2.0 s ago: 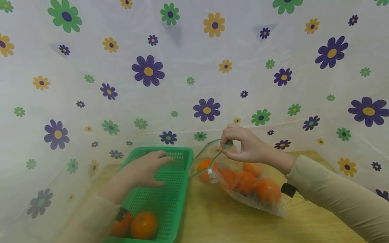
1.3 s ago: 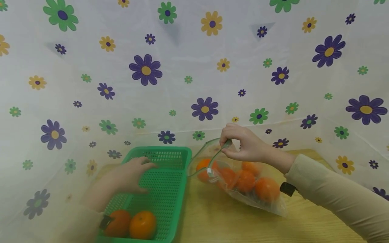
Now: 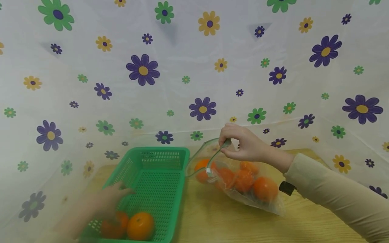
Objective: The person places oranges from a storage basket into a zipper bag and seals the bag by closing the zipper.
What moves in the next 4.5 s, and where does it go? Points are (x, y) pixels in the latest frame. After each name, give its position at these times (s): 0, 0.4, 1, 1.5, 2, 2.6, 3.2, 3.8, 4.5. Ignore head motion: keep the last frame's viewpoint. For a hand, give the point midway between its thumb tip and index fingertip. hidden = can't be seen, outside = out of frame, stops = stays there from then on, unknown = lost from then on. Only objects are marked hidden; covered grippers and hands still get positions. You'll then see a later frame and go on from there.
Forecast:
orange: (115, 225) (115, 225) (118, 225) (118, 225) (119, 224) (123, 213) (134, 194) (150, 178) (167, 169)
left hand: (126, 202) (127, 209) (125, 218) (124, 219) (123, 219) (124, 209) (136, 192) (150, 177) (166, 169)

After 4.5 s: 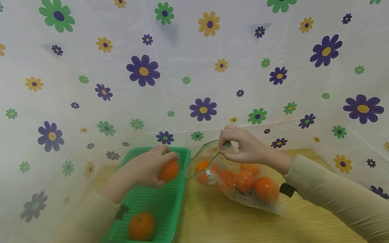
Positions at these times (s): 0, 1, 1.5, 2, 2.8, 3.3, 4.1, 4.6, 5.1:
orange: (168, 169) (187, 160) (197, 158) (203, 158) (210, 158) (207, 157) (217, 161) (247, 188) (247, 188)
left hand: (166, 169) (185, 159) (193, 157) (199, 157) (205, 157) (199, 155) (202, 156) (199, 157) (188, 164)

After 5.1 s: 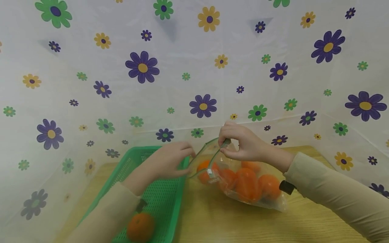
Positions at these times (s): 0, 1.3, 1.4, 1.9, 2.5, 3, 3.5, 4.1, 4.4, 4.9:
orange: (141, 227) (141, 227) (141, 227) (141, 227) (141, 227) (141, 227) (145, 228) (148, 225) (152, 222) (156, 216)
left hand: (188, 162) (158, 173) (156, 174) (150, 183) (142, 204) (140, 219) (141, 225) (145, 223) (147, 219) (153, 213)

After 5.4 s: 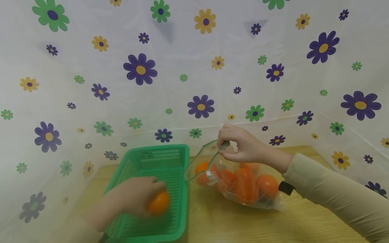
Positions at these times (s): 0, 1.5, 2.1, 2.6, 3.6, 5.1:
orange: (157, 202) (178, 163) (195, 156) (203, 157) (214, 162) (242, 162)
left hand: (155, 200) (173, 160) (189, 154) (198, 155) (201, 149) (196, 151)
right hand: (213, 148) (213, 148) (212, 149) (212, 149) (212, 149) (220, 136)

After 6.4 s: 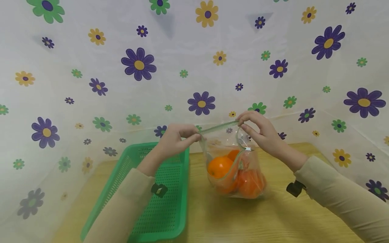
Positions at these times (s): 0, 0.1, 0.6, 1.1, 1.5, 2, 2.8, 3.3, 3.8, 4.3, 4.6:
clear zipper bag with green trim: (233, 163) (231, 163) (226, 164) (218, 164) (216, 164) (218, 165) (219, 171) (216, 164) (214, 170) stops
left hand: (195, 137) (194, 135) (189, 129) (184, 126) (182, 125) (178, 125) (170, 128) (166, 129) (165, 135) stops
right hand: (232, 126) (232, 126) (229, 128) (232, 135) (231, 146) (236, 144) (246, 130) (241, 126) (237, 128) stops

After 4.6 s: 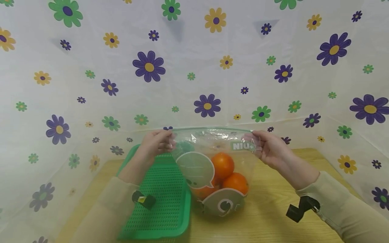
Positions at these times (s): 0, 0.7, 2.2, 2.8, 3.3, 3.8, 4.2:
left hand: (169, 134) (188, 117) (245, 130) (241, 130) (230, 130) (217, 129) (210, 129)

